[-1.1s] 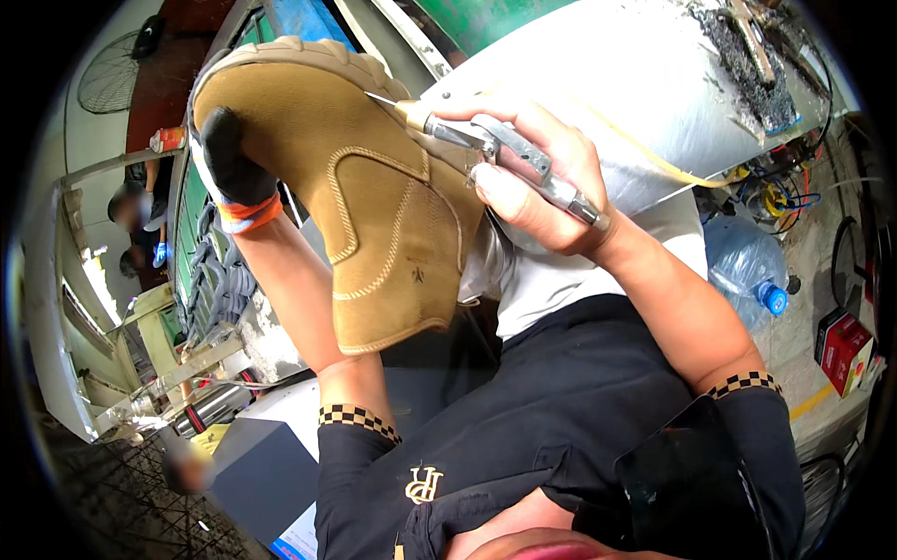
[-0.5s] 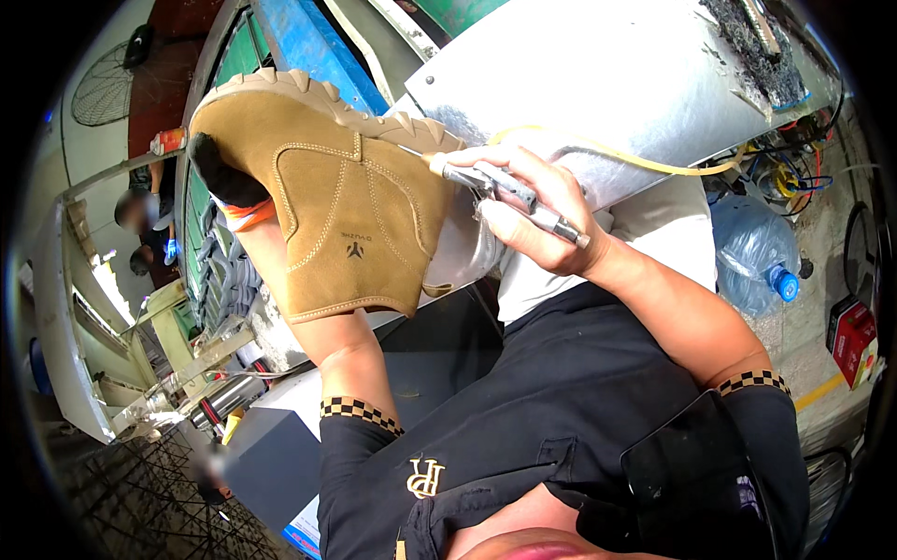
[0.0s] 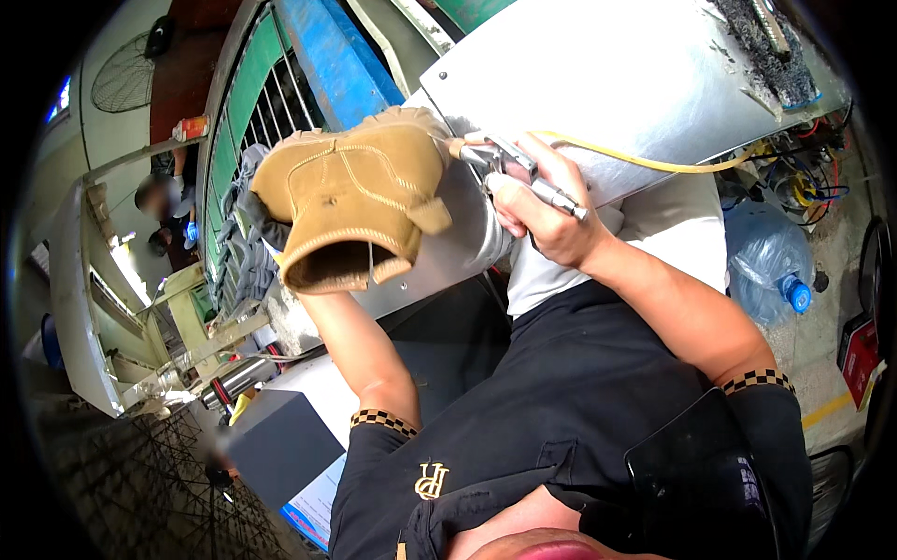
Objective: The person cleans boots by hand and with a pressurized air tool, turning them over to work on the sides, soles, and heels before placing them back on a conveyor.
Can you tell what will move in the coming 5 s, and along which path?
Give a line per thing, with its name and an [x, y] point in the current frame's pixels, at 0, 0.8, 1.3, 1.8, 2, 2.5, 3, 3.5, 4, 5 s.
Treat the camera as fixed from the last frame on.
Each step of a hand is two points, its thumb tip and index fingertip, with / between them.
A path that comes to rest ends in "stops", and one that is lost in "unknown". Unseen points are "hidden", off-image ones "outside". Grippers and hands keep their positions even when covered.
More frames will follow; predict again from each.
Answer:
tan suede boot: [357, 196] [371, 221] [396, 206] [409, 216] [416, 216] [432, 206] [429, 219] [423, 219] outside hidden
metal air gun with yellow hose: [512, 171] [474, 197] [502, 196] [593, 207] [609, 201] [629, 220] [597, 257] [652, 1] outside outside
left hand: [259, 207]/[286, 176] [380, 315]/[415, 293] [425, 288]/[495, 265] [456, 261]/[551, 253] [464, 250]/[566, 250] [473, 210]/[588, 203] [565, 225]/[588, 203] [325, 269]/[315, 235] outside [571, 537]/[711, 506]
right hand: [499, 189]/[470, 156] [454, 213]/[446, 174] [484, 212]/[461, 187] [572, 232]/[550, 210] [594, 223]/[609, 243] [610, 239]/[591, 185] [594, 260]/[577, 199] [643, 18]/outside [635, 19]/outside [604, 6]/outside

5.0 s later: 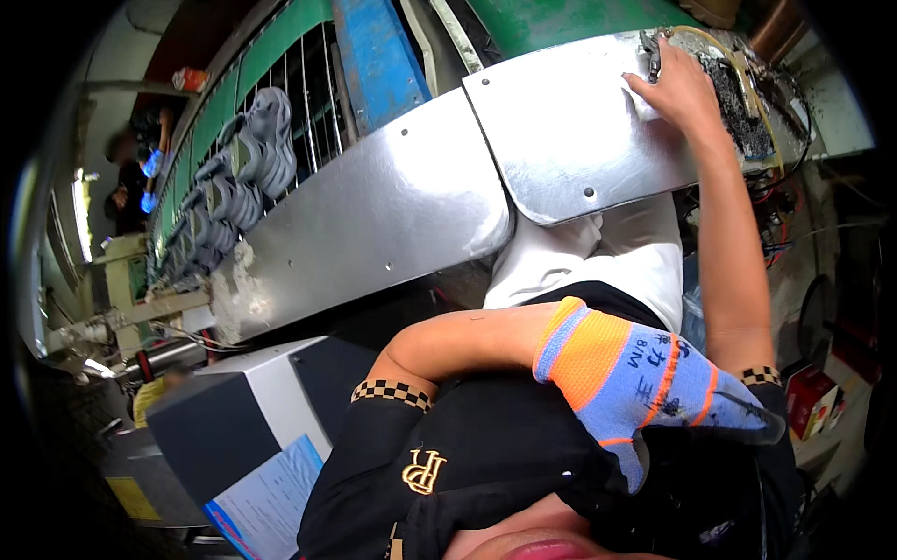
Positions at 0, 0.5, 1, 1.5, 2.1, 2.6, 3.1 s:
stack of gray shoe soles: [252, 137] [252, 137] [263, 137] [177, 249] [245, 269] [215, 298] [215, 298]
stack of gray shoe soles: [276, 151] [276, 151] [276, 151] [276, 151] [276, 151] [245, 155] [284, 217]
left hand: [613, 491]/[742, 415] [472, 387]/[555, 255] [238, 128]/[214, 136] [145, 283]/[148, 301] [202, 241]/[184, 252] [218, 178]/[214, 189] [223, 290]/[205, 295]
right hand: [628, 66]/[661, 32] [435, 88]/[440, 47] [432, 100]/[443, 68] [438, 88]/[442, 60] [455, 88]/[451, 58] [439, 106]/[438, 75] [471, 90]/[466, 56]

